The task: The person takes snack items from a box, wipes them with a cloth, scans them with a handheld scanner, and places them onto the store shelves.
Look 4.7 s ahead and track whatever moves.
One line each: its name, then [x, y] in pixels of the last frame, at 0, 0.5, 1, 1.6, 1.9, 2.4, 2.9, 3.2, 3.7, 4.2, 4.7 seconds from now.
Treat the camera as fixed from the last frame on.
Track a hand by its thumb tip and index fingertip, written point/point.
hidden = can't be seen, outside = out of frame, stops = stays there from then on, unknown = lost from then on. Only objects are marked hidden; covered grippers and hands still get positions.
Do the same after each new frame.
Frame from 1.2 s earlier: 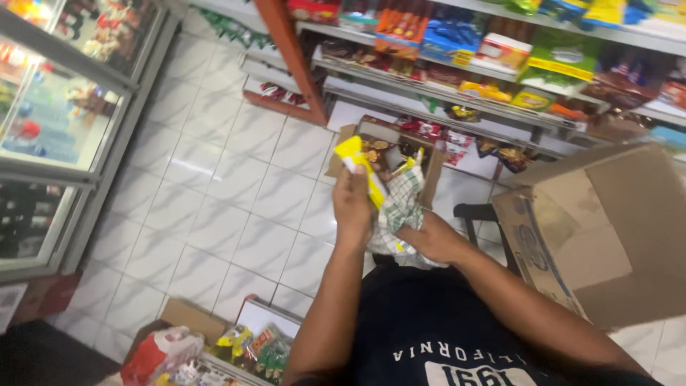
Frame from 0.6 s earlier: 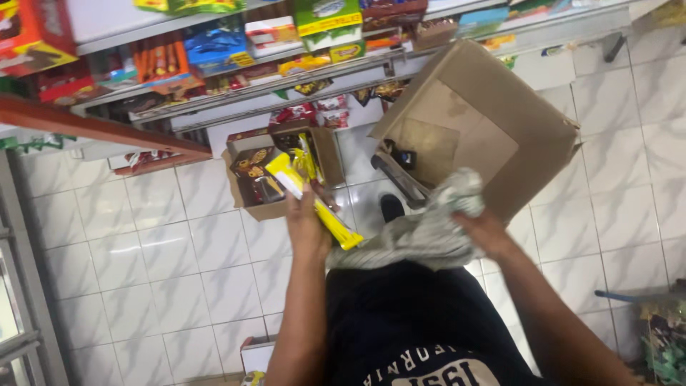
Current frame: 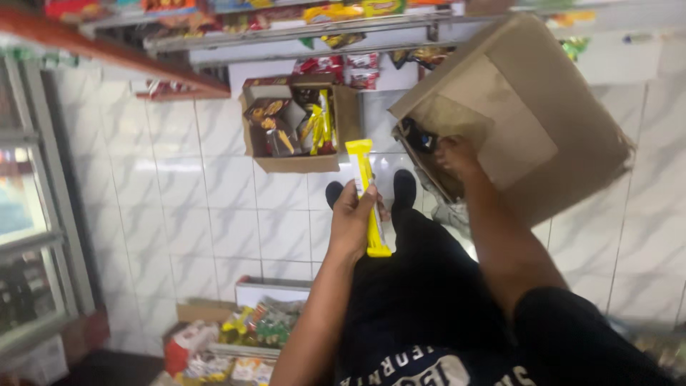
yellow snack bar: [368, 198] [320, 224] [314, 201] [372, 167] [377, 152] [375, 170] [340, 198] [336, 174] [343, 151] [315, 46] hidden
black handheld scanner: [420, 138] [410, 135] [433, 157] [479, 172] [439, 183] [422, 181] [449, 202] [438, 185] [412, 171] stops
left hand: [373, 188]/[376, 186] [318, 215]/[331, 214] [309, 196]/[326, 193] [373, 176]/[374, 149] [375, 183]/[365, 147] [375, 200]/[365, 167] [348, 200]/[347, 188] [345, 184]/[349, 172] [344, 163]/[355, 138] [320, 56]/[350, 22] unknown
right hand: [442, 139]/[440, 139] [410, 116]/[409, 131] [438, 161]/[437, 154] [470, 209]/[478, 180] [451, 223]/[447, 184] [436, 213]/[437, 186] [437, 207]/[440, 193] [426, 191]/[427, 180] [419, 181]/[418, 158] [357, 176]/[367, 119] unknown

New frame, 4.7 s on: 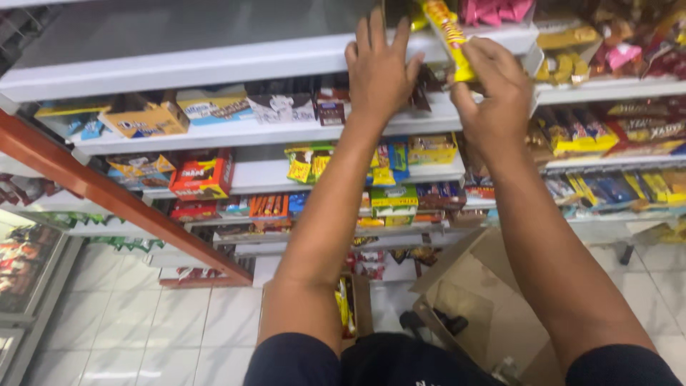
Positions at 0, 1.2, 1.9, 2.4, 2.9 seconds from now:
left hand: [420, 57]/[402, 22] [402, 78]/[390, 36] [392, 80]/[386, 55] [429, 305]/[423, 297] [363, 329]/[365, 327]
right hand: [454, 82]/[463, 47] [402, 46]/[411, 45] [436, 276]/[433, 264] [496, 340]/[493, 339] [382, 307]/[381, 306]

